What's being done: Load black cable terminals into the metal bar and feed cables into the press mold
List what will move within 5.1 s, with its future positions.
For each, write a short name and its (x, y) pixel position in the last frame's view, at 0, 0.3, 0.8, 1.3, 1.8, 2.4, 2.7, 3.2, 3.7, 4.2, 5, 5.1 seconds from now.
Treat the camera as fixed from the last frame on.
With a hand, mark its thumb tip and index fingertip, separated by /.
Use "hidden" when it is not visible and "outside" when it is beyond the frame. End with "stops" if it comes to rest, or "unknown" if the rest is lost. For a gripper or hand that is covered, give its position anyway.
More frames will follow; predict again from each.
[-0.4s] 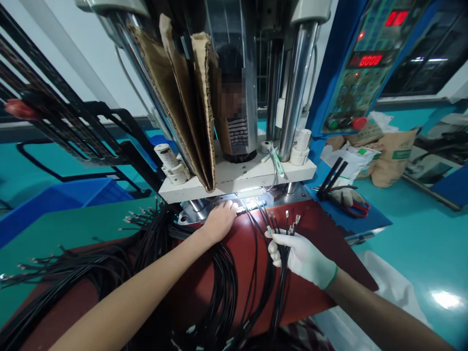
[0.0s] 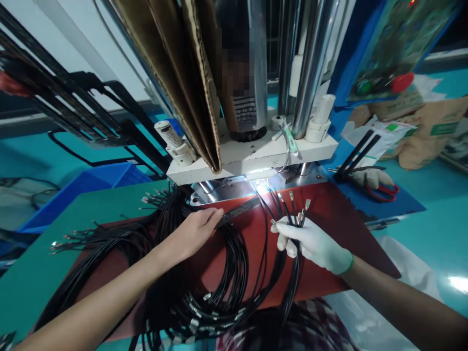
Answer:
bunch of black cables with metal terminals: (295, 273) (286, 281) (283, 286) (282, 292) (283, 291) (288, 271) (293, 280) (288, 289) (288, 288) (288, 291) (285, 290) (285, 288)
slotted metal bar: (234, 212) (255, 224) (257, 221) (257, 220) (258, 224) (255, 222) (255, 220) stops
left hand: (226, 212)/(224, 225) (264, 213)/(263, 227) (261, 208)/(260, 223) (259, 210)/(259, 220) (261, 215)/(261, 229) (262, 211)/(257, 225) (261, 211)/(257, 224) (259, 210)/(259, 227) (259, 210)/(255, 226) stops
right hand: (275, 224)/(272, 234) (262, 238)/(263, 250) (257, 244)/(262, 256) (255, 248)/(260, 263) (257, 249)/(262, 264) (272, 217)/(272, 223) (267, 233)/(270, 246) (253, 244)/(262, 255) (253, 241)/(262, 254) (256, 242)/(265, 252) (257, 235)/(262, 246) (261, 229)/(266, 241)

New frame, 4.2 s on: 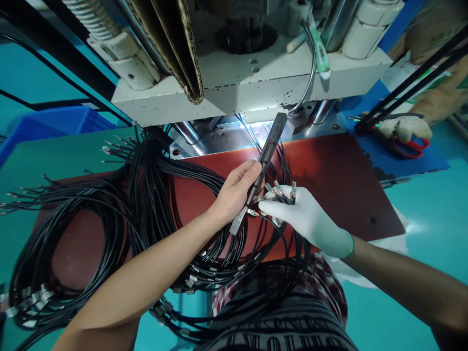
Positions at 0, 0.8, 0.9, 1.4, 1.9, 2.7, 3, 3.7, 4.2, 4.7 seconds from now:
bunch of black cables with metal terminals: (300, 255) (297, 255) (297, 253) (296, 252) (296, 244) (293, 245) (293, 245) (303, 242) (296, 244) (295, 244)
slotted metal bar: (259, 175) (259, 173) (257, 173) (260, 176) (257, 174) (262, 182) (264, 179) (261, 184) (263, 187) (266, 190)
left hand: (265, 162)/(258, 182) (265, 164)/(256, 182) (263, 162)/(256, 181) (268, 167)/(259, 187) (266, 166)/(254, 184) (268, 171)/(260, 190) (272, 179)/(256, 192) (271, 175)/(257, 190) (273, 180)/(265, 195) (277, 188)/(262, 199)
right hand: (259, 202)/(271, 214) (261, 194)/(267, 207) (267, 187)/(273, 201) (258, 198)/(267, 210) (279, 194)/(280, 200) (263, 198)/(276, 210) (263, 196)/(270, 208) (290, 210)/(298, 198) (279, 193)/(283, 207) (278, 194)/(285, 213)

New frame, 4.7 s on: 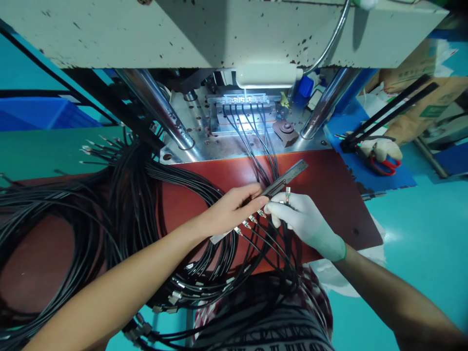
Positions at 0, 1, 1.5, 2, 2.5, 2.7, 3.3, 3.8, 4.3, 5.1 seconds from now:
right hand: (270, 205)/(276, 224) (280, 200)/(285, 212) (272, 199)/(280, 210) (303, 190)/(290, 193) (278, 193)/(287, 207) (280, 194)/(289, 208) (279, 195)/(290, 208) (279, 194)/(289, 207) (321, 191)/(302, 203) (269, 210)/(274, 218)

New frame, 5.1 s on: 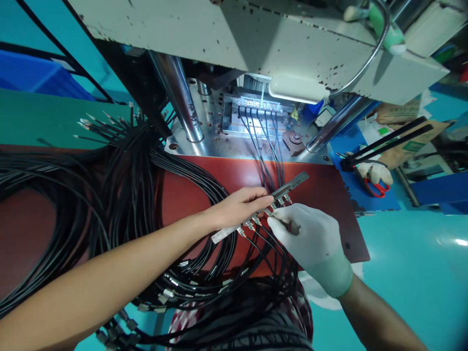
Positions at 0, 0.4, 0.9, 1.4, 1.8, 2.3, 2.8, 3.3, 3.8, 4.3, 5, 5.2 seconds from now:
bunch of black cables with metal terminals: (279, 261) (277, 260) (277, 259) (278, 259) (281, 253) (279, 254) (280, 252) (282, 246) (292, 246) (303, 248) (292, 259) (292, 259)
slotted metal bar: (260, 208) (258, 206) (258, 207) (257, 204) (257, 205) (258, 206) (260, 205) (261, 205) (272, 205) (308, 204) (295, 188) (295, 188)
bunch of black cables with molded ends: (272, 177) (272, 177) (272, 177) (272, 177) (272, 177) (272, 177) (272, 177) (272, 177) (272, 177) (269, 197) (258, 201) (260, 202)
left hand: (275, 199)/(265, 212) (274, 195)/(261, 209) (274, 195)/(265, 210) (273, 193)/(264, 207) (273, 194)/(264, 207) (273, 196)/(264, 209) (273, 195)/(261, 209) (276, 197)/(263, 210) (275, 173)/(266, 181) (274, 147)/(286, 154) (267, 153)/(272, 161) (266, 153)/(270, 162)
right hand: (274, 216)/(277, 224) (271, 214)/(277, 224) (270, 211)/(278, 223) (265, 208)/(276, 221) (283, 211)/(287, 207) (279, 208)/(280, 212) (279, 206)/(280, 212) (304, 187)/(294, 177) (317, 198)/(309, 196) (344, 215)/(336, 208) (286, 202)/(289, 205) (282, 199)/(284, 207)

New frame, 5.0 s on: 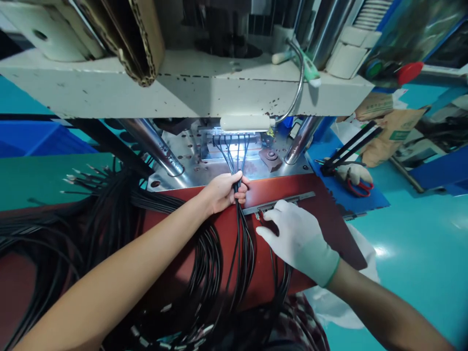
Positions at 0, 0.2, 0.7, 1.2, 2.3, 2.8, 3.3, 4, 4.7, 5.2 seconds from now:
bunch of black cables with molded ends: (241, 222) (244, 223) (245, 223) (245, 224) (244, 214) (253, 273) (2, 280) (76, 237) stops
slotted metal bar: (234, 134) (234, 134) (234, 134) (234, 134) hidden hidden (214, 186) (234, 183) (233, 187) (227, 190)
left hand: (243, 174)/(247, 182) (243, 174)/(246, 183) (243, 173)/(245, 182) (244, 174)/(245, 182) (244, 172)/(249, 180) outside/(269, 327) (49, 211)/(50, 238) (208, 189)/(211, 186) (207, 193)/(209, 187) (210, 195)/(209, 190)

